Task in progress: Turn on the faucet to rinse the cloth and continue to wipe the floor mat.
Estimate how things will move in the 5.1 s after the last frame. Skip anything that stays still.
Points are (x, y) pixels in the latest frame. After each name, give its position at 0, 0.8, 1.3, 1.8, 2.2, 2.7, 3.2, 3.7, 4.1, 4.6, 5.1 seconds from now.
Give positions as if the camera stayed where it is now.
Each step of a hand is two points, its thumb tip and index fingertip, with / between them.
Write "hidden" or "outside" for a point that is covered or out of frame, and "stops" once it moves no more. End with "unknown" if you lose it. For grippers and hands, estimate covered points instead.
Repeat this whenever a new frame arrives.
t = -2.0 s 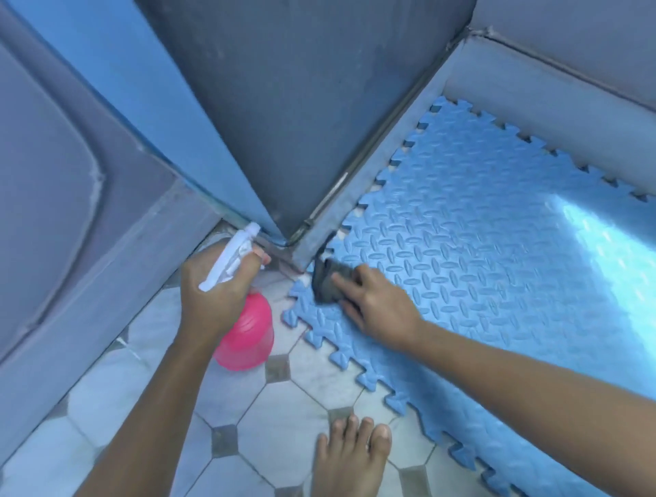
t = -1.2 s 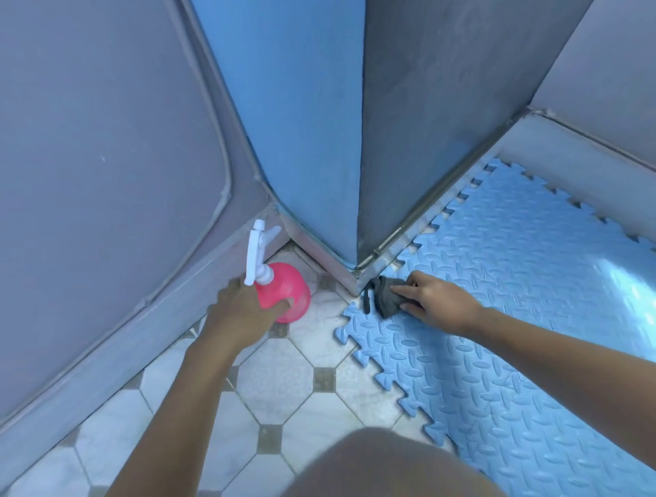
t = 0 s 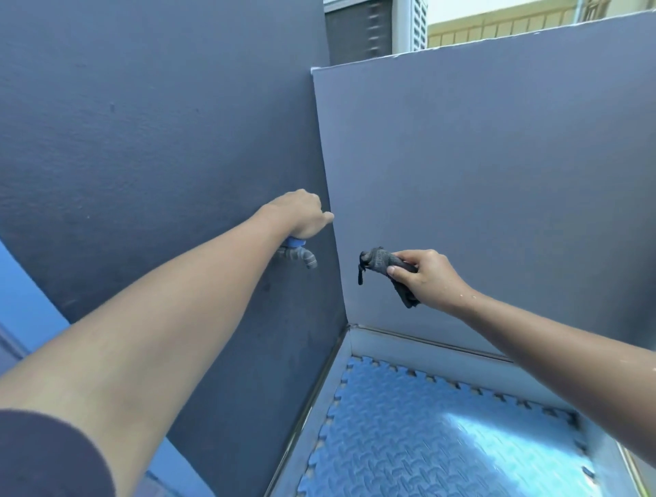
dark gray cloth: (390, 268) (372, 282) (360, 288) (356, 298) (357, 317) (377, 408) (378, 479) (474, 412) (358, 387) (545, 419) outside
blue faucet handle: (295, 242) (297, 241) (297, 240) (298, 242) (296, 240) (300, 219) hidden hidden hidden hidden hidden
left hand: (325, 211)/(304, 226) (343, 214)/(312, 216) (344, 213)/(313, 216) (344, 213)/(313, 219) (320, 211)/(309, 213) (365, 326)/(358, 304) (345, 447)/(341, 431) stops
right hand: (395, 268)/(392, 274) (373, 278)/(369, 286) (362, 284)/(358, 290) (358, 293)/(357, 303) (362, 315)/(363, 325) (382, 414)/(378, 413) outside/(384, 472) (474, 425)/(473, 417) (371, 397)/(366, 391) (556, 437)/(566, 427) outside

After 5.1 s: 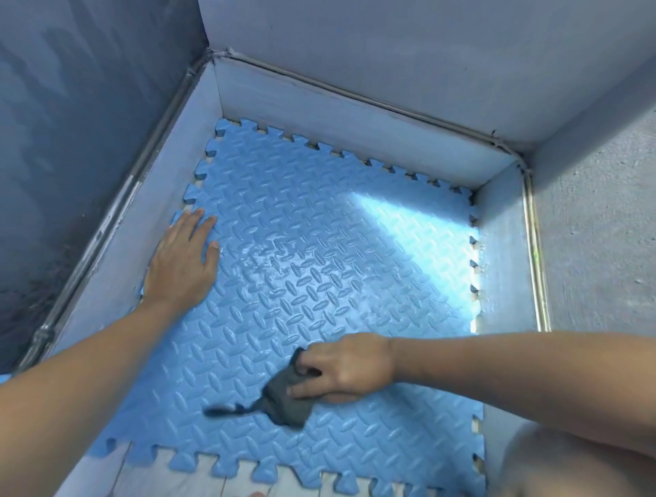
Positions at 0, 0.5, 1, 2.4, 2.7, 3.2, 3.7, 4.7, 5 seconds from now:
dark gray cloth: (287, 395) (436, 231) (378, 412) (447, 189) (332, 180) (388, 184) (272, 138) (351, 186) (202, 287)
left hand: (211, 242)/(207, 218) (211, 241)/(205, 217) (212, 241)/(206, 218) (213, 242)/(208, 220) (213, 243)/(206, 221) (213, 244)/(207, 221) (212, 245)/(205, 222) (169, 362)/(157, 332) (158, 365)/(132, 326)
right hand: (318, 393)/(294, 383) (440, 248)/(448, 236) (403, 406)/(382, 391) (453, 206)/(462, 196) (333, 202)/(336, 187) (397, 201)/(402, 187) (263, 160)/(271, 147) (349, 208)/(352, 194) (224, 318)/(209, 290)

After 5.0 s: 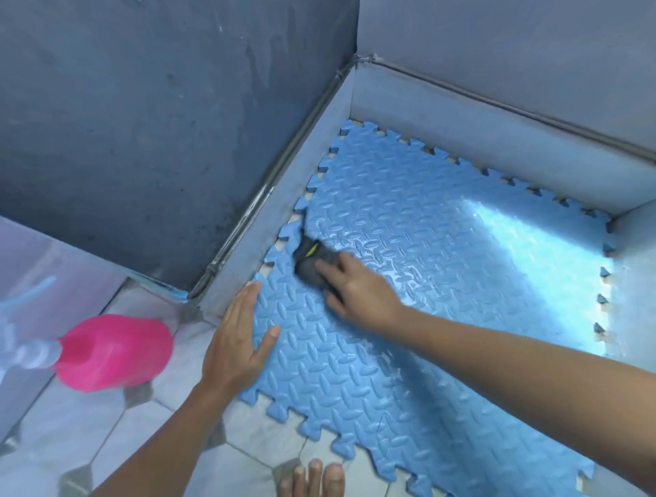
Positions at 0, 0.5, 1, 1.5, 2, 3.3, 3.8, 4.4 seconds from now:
dark gray cloth: (315, 262) (426, 207) (302, 302) (436, 230) (337, 353) (562, 280) (445, 211) (592, 220)
left hand: (275, 319)/(257, 284) (279, 320)/(262, 285) (279, 319)/(262, 286) (278, 320)/(263, 289) (277, 318)/(264, 290) (366, 260)/(355, 231) stops
right hand: (328, 294)/(319, 266) (449, 225)/(446, 203) (326, 327)/(312, 299) (459, 245)/(457, 223) (354, 358)/(335, 332) (576, 290)/(565, 265) (413, 227)/(410, 208) (594, 244)/(603, 237)

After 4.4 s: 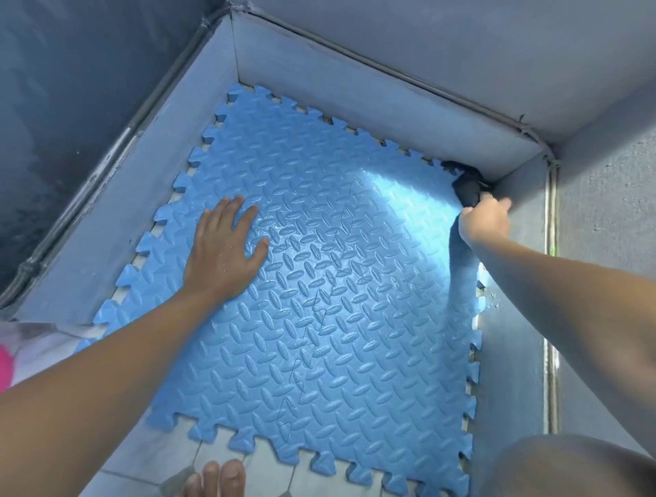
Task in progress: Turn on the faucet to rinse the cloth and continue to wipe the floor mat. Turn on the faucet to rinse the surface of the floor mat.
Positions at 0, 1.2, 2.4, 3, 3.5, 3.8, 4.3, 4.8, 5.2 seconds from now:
pink spray bottle: (4, 367) outside outside stops
blue foam floor mat: (313, 266) (313, 266) (320, 284) (332, 284) (271, 283) (164, 225) (122, 264) (106, 276) (156, 259)
left hand: (261, 238)/(249, 207) outside (145, 327)/(73, 324) (108, 168)/(67, 246) (37, 109)/(1, 141) outside unknown
right hand: (475, 209)/(483, 202) (9, 391)/(5, 373) (277, 264)/(251, 256) (289, 189)/(273, 174) unknown

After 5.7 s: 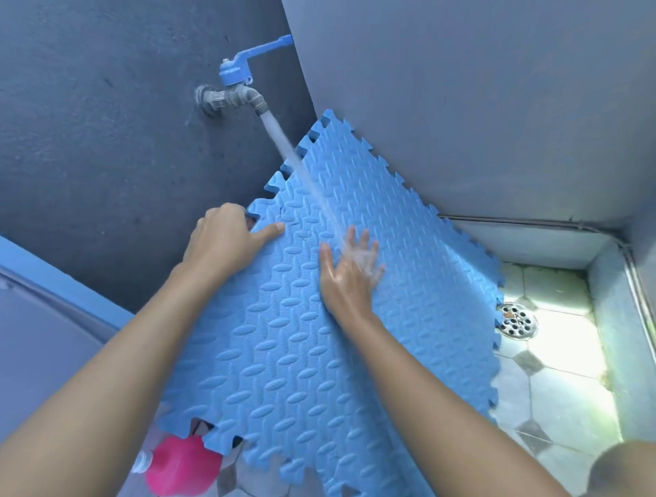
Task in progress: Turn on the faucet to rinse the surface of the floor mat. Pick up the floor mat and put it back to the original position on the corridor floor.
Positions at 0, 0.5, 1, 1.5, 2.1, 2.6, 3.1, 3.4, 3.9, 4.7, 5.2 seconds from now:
blue foam floor mat: (348, 302) (342, 316) (336, 304) (344, 305) hidden hidden (385, 321) (418, 349) (382, 368) outside outside
blue faucet handle: (250, 55) (250, 55) (250, 55) (250, 55) (250, 55) (248, 13) (260, 29) stops
left hand: (285, 221)/(245, 239) (282, 214)/(249, 230) (284, 205)/(251, 224) (282, 205)/(249, 224) (283, 188)/(251, 206) (283, 174)/(255, 187) (305, 175)/(278, 184) (354, 138)/(324, 148) unknown
right hand: (327, 247)/(353, 228) (385, 188)/(395, 186) (335, 240)/(354, 222) (417, 323)/(440, 311) (318, 21)/(294, 68) outside/(269, 52) (357, 110)/(312, 97) (440, 63)/(431, 75) outside unknown

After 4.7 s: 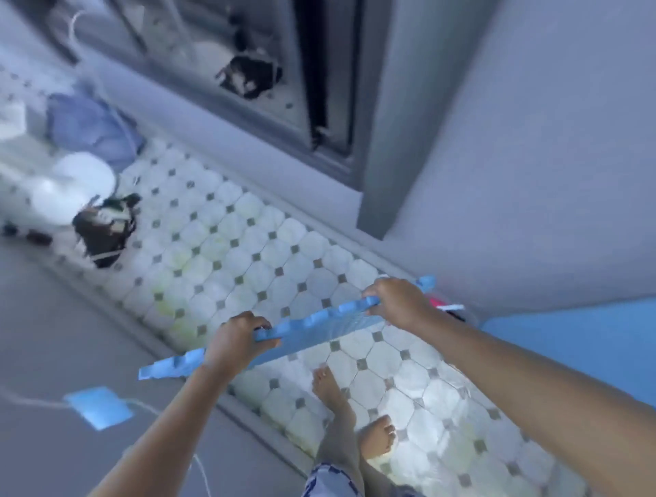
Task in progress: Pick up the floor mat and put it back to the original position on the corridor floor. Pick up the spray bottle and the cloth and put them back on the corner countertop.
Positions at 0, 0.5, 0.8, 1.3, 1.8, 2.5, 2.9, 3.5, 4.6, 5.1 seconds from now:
pink spray bottle: (438, 304) (438, 304) (438, 304) (438, 304) (438, 304) (438, 304) (437, 312) (429, 313) outside outside
dark gray cloth: (448, 327) (448, 327) (448, 327) (448, 327) (448, 327) (448, 327) (448, 321) (457, 327) outside outside
blue foam floor mat: (313, 330) (297, 312) (298, 310) (289, 305) (283, 291) (283, 291) (283, 291) (283, 291) hidden hidden
left hand: (280, 342)/(270, 335) (224, 316)/(217, 317) (219, 305)/(212, 309) (218, 302)/(199, 295) (287, 302)/(271, 291) (432, 324)/(425, 307) (439, 314)/(433, 304) (441, 319)/(446, 299) unknown
right hand: (368, 313)/(374, 309) (301, 254)/(299, 247) (276, 243)/(272, 233) (269, 239)/(251, 224) (330, 297)/(325, 290) (442, 344)/(438, 341) (431, 349)/(445, 344) (475, 329)/(471, 325) unknown

